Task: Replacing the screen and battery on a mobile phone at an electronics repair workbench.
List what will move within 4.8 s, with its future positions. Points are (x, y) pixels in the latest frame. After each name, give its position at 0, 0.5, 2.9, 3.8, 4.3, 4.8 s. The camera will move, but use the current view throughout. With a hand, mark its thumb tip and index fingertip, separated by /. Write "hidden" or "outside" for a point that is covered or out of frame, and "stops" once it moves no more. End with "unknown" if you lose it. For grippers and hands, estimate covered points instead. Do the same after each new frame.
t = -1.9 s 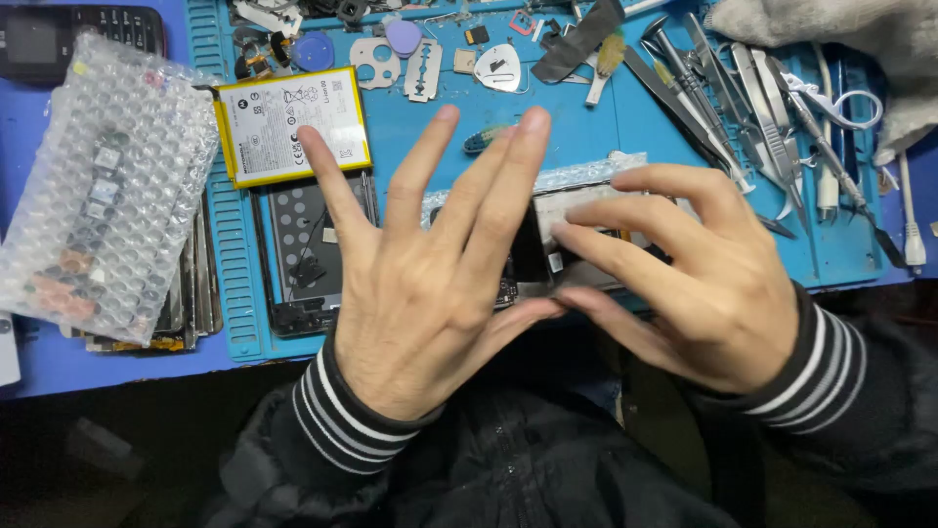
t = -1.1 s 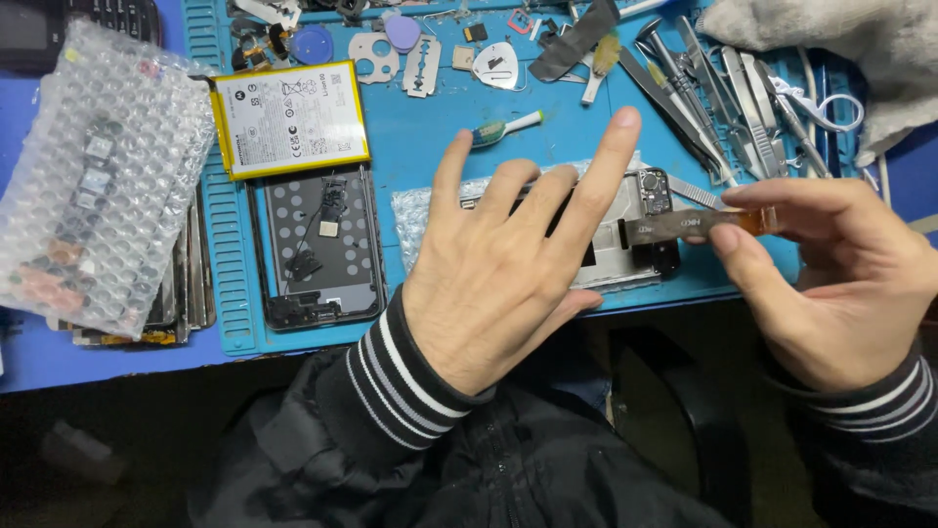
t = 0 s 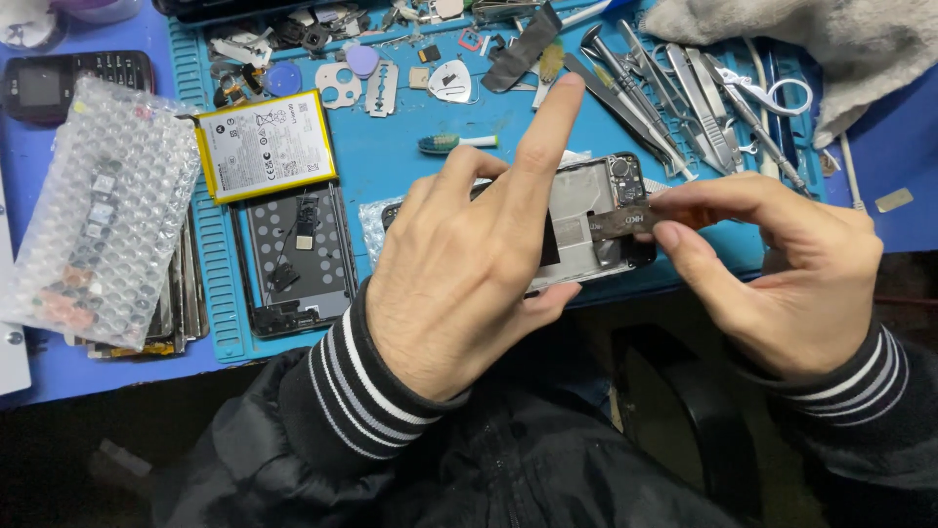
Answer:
phone chassis with circuit boards: (548, 226) (551, 228) (470, 207) (457, 238) stops
old screen with bent flex cable: (621, 223) (636, 230) outside outside outside outside
new silver-backed screen: (100, 214) (100, 214) (100, 214) (100, 214) (100, 214) (13, 174)
bubble wrap sleeve: (101, 213) (101, 213) (101, 213) (101, 213) (73, 164) (21, 161)
left hand: (551, 284)/(563, 105) (561, 295)/(558, 82) (509, 255)/(490, 105) (185, 370)/(153, 330) (144, 215)/outside (89, 216)/outside
right hand: (669, 231)/(672, 197) (637, 275)/(684, 153) outside outside unknown

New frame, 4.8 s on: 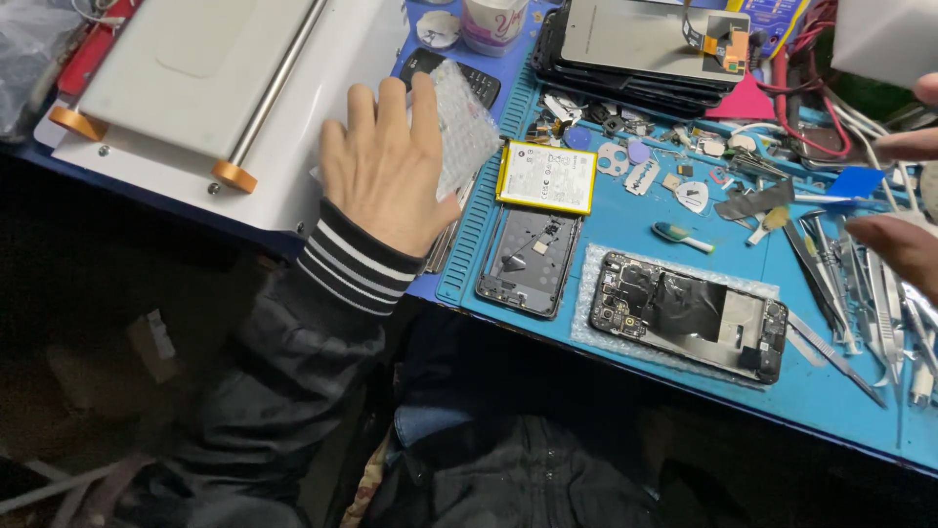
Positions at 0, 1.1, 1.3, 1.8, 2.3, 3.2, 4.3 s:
new silver-backed screen: (432, 139) (572, 213) (583, 220) (576, 234) (599, 215) (831, 171) (742, 230)
bubble wrap sleeve: (437, 135) (562, 213) (567, 220) (564, 235) (577, 218) (466, 172) (448, 179)
left hand: (442, 183)/(412, 78) (533, 256)/(545, 147) (537, 262)/(553, 152) (545, 270)/(564, 168) (546, 295)/(539, 141) (455, 233)/(411, 150) (655, 323)/(656, 320)
right hand: (851, 207)/(875, 138) (651, 197)/(660, 140) (642, 205)/(667, 121) (638, 237)/(638, 212) (691, 174)/(682, 174) outside (856, 161)/(823, 157)

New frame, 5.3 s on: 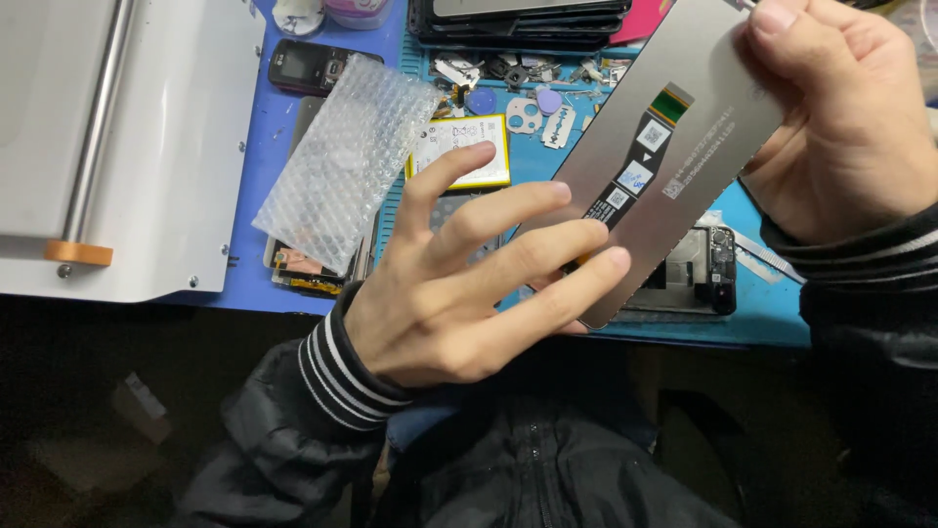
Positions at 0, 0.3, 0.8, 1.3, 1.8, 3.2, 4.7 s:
phone chassis with circuit boards: (674, 273) (674, 273) (674, 273) (674, 273) (674, 273) (659, 268) (702, 199)
new silver-backed screen: (652, 158) (668, 157) (675, 186) (681, 177) (672, 174) outside (853, 234)
left hand: (595, 293)/(619, 248) (613, 292)/(618, 304) (656, 274)/(617, 105) (648, 268)/(618, 245) (641, 339)/(655, 340) (570, 311)/(613, 192) (729, 219)/(791, 111)
right hand: (781, 22)/(749, 42) (762, 68)/(729, 73) (723, 194)/(685, 147) (714, 195)/(680, 153) (726, 161)/(682, 150) outside/(921, 226) (918, 288)/(809, 198)

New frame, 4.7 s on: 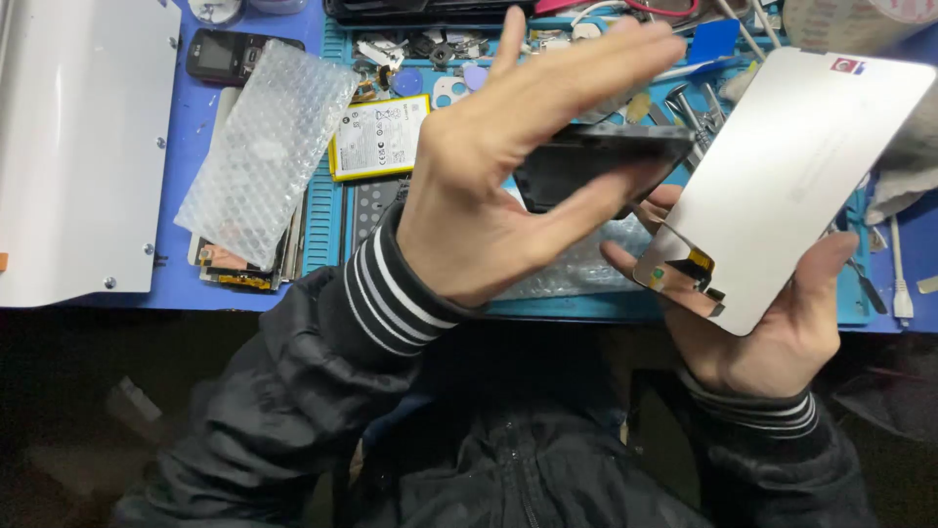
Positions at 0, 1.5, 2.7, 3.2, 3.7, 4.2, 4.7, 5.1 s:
phone chassis with circuit boards: (594, 166) (478, 132) (544, 128) (527, 130) (536, 101) (534, 98) (533, 96) (527, 112)
new silver-backed screen: (784, 188) (808, 207) (667, 110) (637, 107) (581, 95) (555, 96) (551, 94) (512, 82)
left hand: (641, 183)/(669, 61) (376, 59)/(465, 13) (612, 60)/(619, 5) (579, 56)/(562, 24) (631, 123)/outside (636, 148)/(556, 49) (644, 158)/(559, 48) (586, 87)/(517, 19)
right hand: (846, 241)/(743, 153) (724, 303)/(798, 134) (634, 235)/(644, 77) (613, 238)/(622, 79) (593, 229)/(593, 90) (576, 239)/(586, 95) (571, 248)/(584, 95) (553, 238)/(539, 135)

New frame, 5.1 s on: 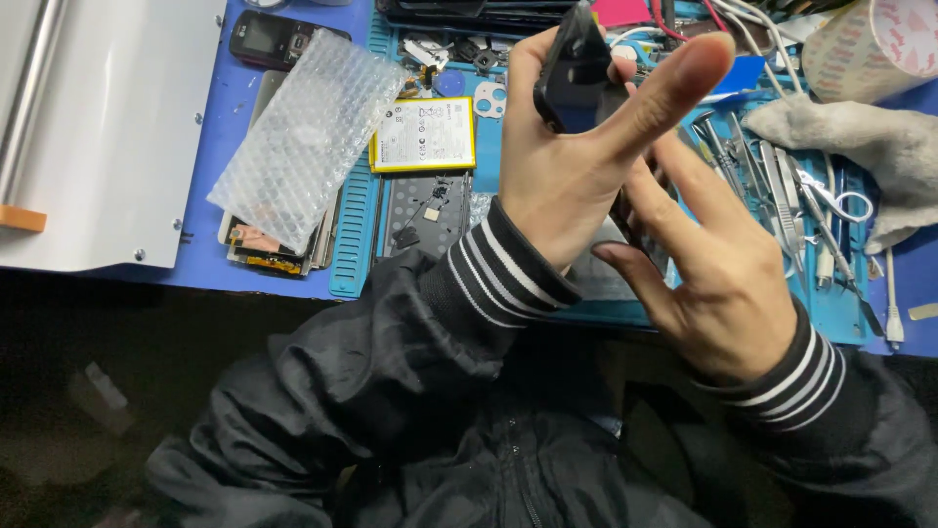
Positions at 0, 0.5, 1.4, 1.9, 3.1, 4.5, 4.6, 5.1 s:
phone chassis with circuit boards: (608, 132) (686, 153) (604, 260) (601, 260) (595, 249) (602, 248) (598, 251) (589, 252)
new silver-backed screen: (594, 103) (704, 191) (621, 270) (616, 269) hidden hidden hidden hidden
left hand: (680, 115)/(604, 45) (573, 186)/(558, 126) (526, 296)/(534, 197) (551, 312)/(579, 171) (655, 308)/(653, 195) (639, 304)/(639, 199) (638, 312)/(635, 198) (637, 304)/(634, 197)
right hand: (607, 252)/(612, 154) (767, 182)/(728, 127) (643, 220)/(626, 209) (656, 226)/(638, 206) (706, 284)/(701, 261) (707, 333)/(679, 321) (705, 319)/(683, 262) (693, 311)/(676, 266)

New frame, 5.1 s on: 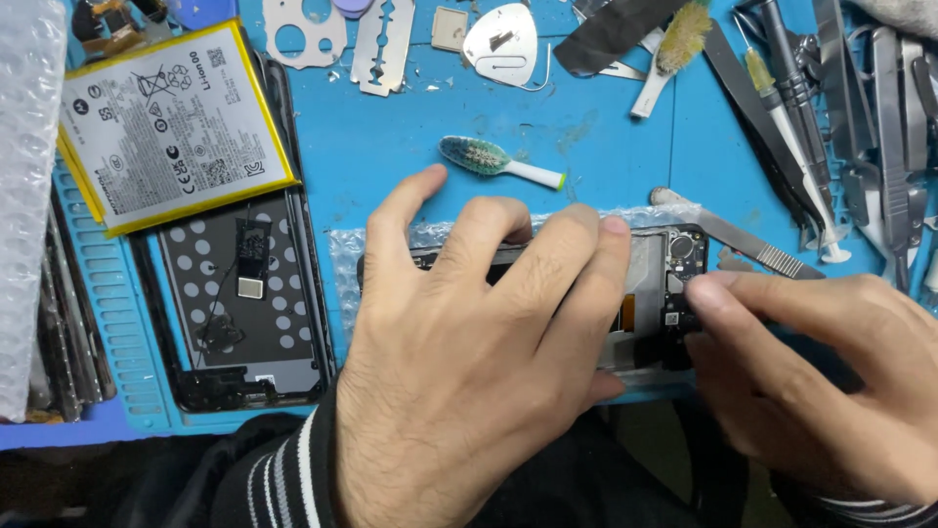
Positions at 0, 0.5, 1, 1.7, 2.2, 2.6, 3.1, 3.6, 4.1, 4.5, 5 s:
left hand: (615, 377)/(627, 218) (610, 378)/(624, 222) (617, 361)/(626, 221) (618, 368)/(622, 216) (612, 362)/(616, 212) (614, 360)/(617, 212) (617, 344)/(616, 208) (616, 331)/(613, 214) (619, 336)/(621, 214) stops
right hand: (705, 348)/(692, 293) (726, 325)/(706, 297) (714, 337)/(689, 296) (768, 327)/(763, 285) (724, 324)/(705, 286) (724, 317)/(702, 286) (717, 309)/(694, 282) (745, 336)/(691, 289) (740, 340)/(693, 289) (756, 344)/(716, 281) (750, 314)/(708, 278)

